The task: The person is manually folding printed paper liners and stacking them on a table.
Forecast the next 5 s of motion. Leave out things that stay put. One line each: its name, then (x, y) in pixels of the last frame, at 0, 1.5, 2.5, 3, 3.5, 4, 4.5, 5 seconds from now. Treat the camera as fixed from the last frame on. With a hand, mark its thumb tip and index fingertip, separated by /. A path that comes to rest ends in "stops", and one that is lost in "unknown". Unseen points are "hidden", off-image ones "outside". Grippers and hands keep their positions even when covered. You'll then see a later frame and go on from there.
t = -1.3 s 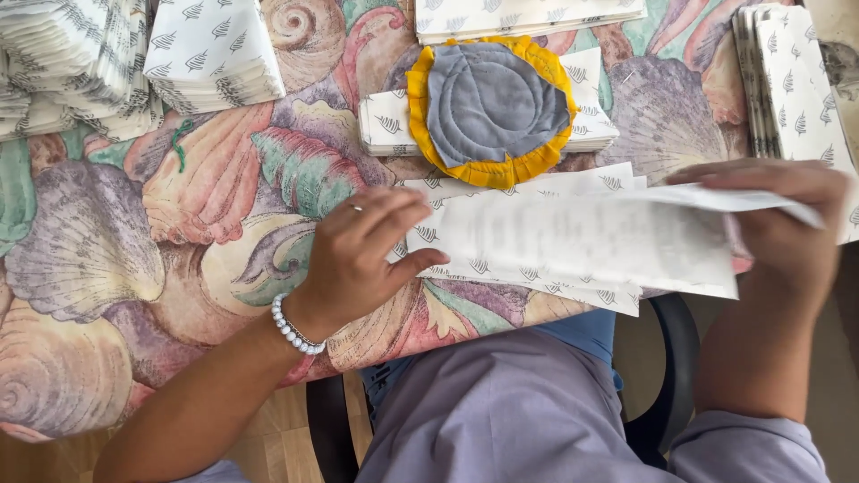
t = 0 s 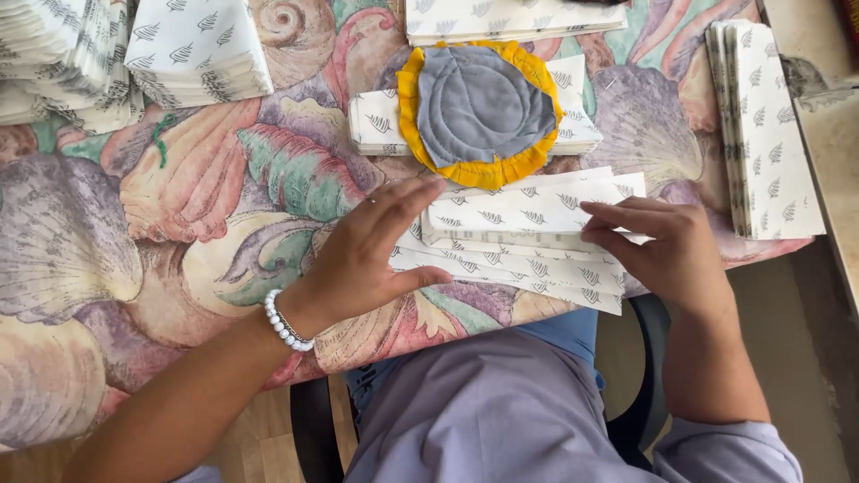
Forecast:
folded printed paper liner: (537, 212) (519, 231) hidden hidden hidden hidden hidden hidden
folded printed paper liner: (776, 131) hidden hidden (524, 223) (524, 223) hidden hidden hidden
folded printed paper liner: hidden hidden hidden (783, 108) (783, 104) (519, 206) (523, 228) (525, 247)
left hand: (453, 279)/(442, 188) (446, 287)/(424, 224) (433, 248)/(428, 235) (452, 291)/(475, 230) (458, 284)/(466, 234) (457, 280)/(436, 181) (442, 238)/(438, 195) (434, 231)/(442, 209)

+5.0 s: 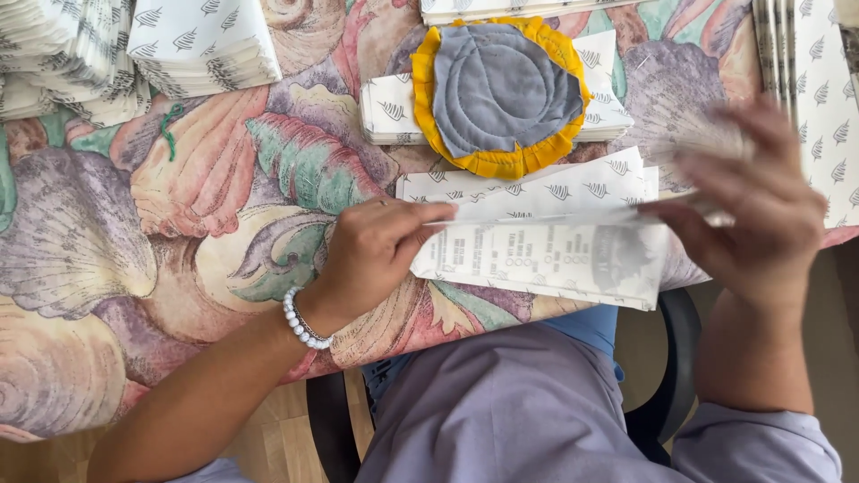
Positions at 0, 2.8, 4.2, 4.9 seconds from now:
folded printed paper liner: (828, 107) hidden (523, 228) (523, 228)
folded printed paper liner: hidden hidden (827, 87) (830, 106)
left hand: (443, 227)/(451, 204) (434, 244)/(433, 229) (453, 269)/(475, 242) (453, 266)/(459, 208)

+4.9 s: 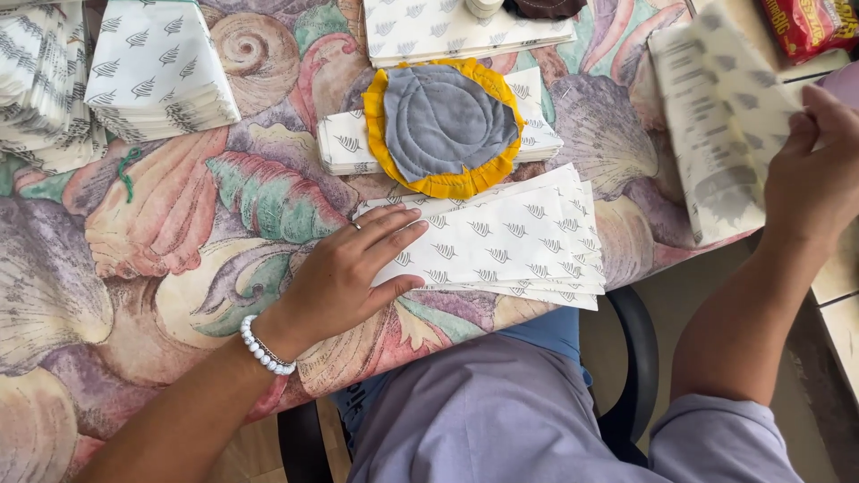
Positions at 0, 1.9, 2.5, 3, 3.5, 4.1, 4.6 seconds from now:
folded printed paper liner: (725, 121) (686, 165) (489, 227) (505, 218) (582, 227) (649, 166) (500, 204)
fanned stack of folded liners: (481, 247) (481, 247) (481, 247) (481, 247) (481, 247) (481, 247) (499, 224)
left hand: (422, 280)/(424, 225) (426, 271)/(418, 209) (399, 237)/(399, 223) (391, 233)/(377, 223) (410, 320)/(397, 203) (365, 237)/(396, 222) (443, 311)/(390, 178)
right hand: (808, 122)/(805, 91) (785, 148)/(770, 142) (568, 174)/(618, 73) (648, 161)/(689, 98) (696, 159)/(752, 93) (743, 174)/(712, 173) (610, 261)/(575, 186)

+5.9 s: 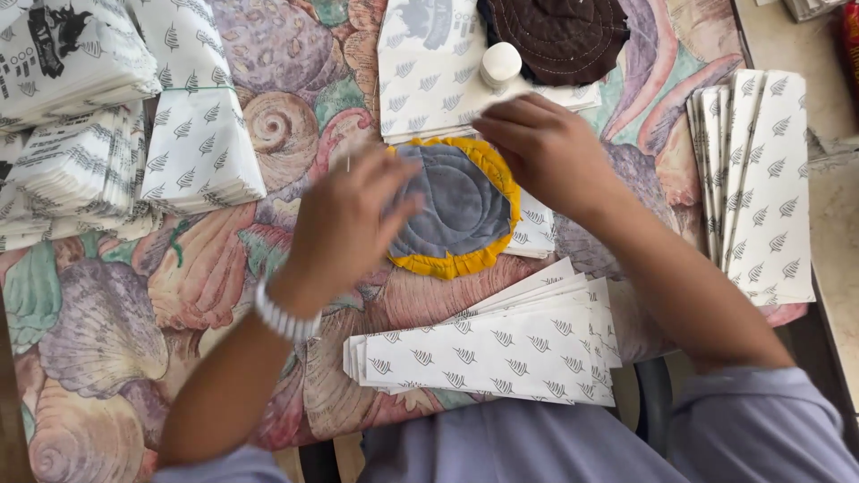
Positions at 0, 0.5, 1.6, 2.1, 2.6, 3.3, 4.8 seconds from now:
printed paper sheet with logo: (450, 64) (450, 64) (452, 47) (434, 51) (437, 45) (433, 58) (508, 282)
left hand: (424, 204)/(416, 168) (410, 153)/(378, 116) (414, 131)/(419, 131) (407, 114)/(421, 111) (415, 100)/(396, 86) (370, 83)/(358, 115) (398, 203)/(409, 189)
right hand: (485, 136)/(472, 130) (449, 129)/(453, 121) (470, 96)/(462, 71) (465, 106)/(454, 108) (457, 103)/(454, 104) (475, 76)/(479, 28) (610, 206)/(693, 101)

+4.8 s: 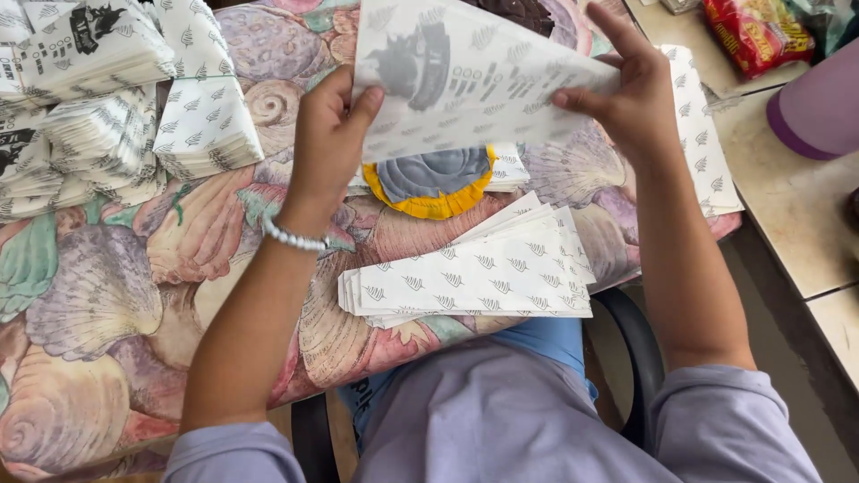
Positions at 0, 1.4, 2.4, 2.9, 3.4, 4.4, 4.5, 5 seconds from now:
printed paper sheet with logo: (470, 81) (177, 242) (158, 254) (169, 256) (193, 304) (202, 322) stops
left hand: (383, 91)/(391, 83) (69, 297)/(71, 287) (58, 315)/(48, 304) (50, 326)/(68, 326) (106, 354)/(125, 343) (115, 372)/(141, 372) (117, 374)/(142, 375) (107, 374)/(131, 364)
right hand: (551, 103)/(592, 10) (281, 185)/(267, 117) (269, 185)/(249, 136) (271, 187)/(247, 141) (198, 236)/(164, 199) (150, 277)/(143, 274) stops

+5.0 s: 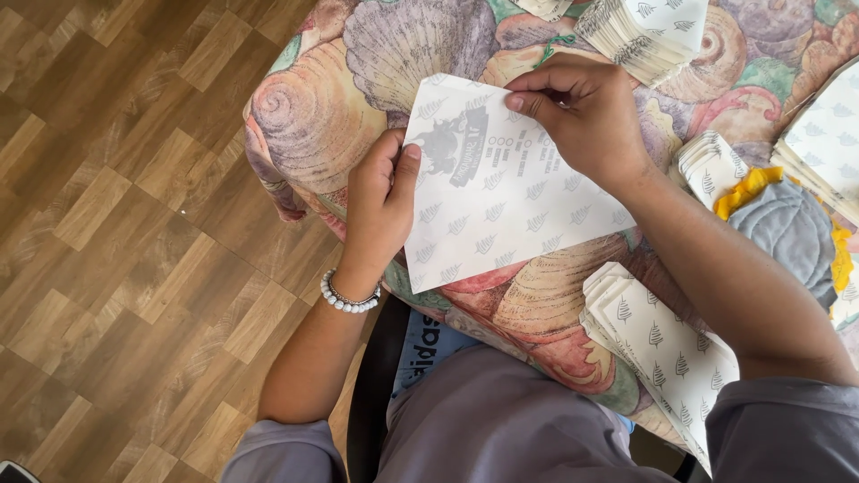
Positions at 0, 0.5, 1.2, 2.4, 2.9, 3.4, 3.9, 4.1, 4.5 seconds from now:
left hand: (415, 147)/(423, 152) (446, 104)/(448, 81) (433, 80)/(426, 96) (440, 87)/(437, 89) (436, 86)/(433, 91) (431, 87)/(431, 84) (430, 83)/(431, 82) (420, 83)/(426, 87) (417, 87)/(436, 87)
right hand: (507, 96)/(508, 93) (489, 106)/(488, 96) (493, 106)/(489, 97) (521, 107)/(511, 95) (540, 107)/(526, 99) (570, 110)/(559, 104) (581, 116)/(570, 108) (592, 112)/(569, 111) (602, 125)/(551, 106)

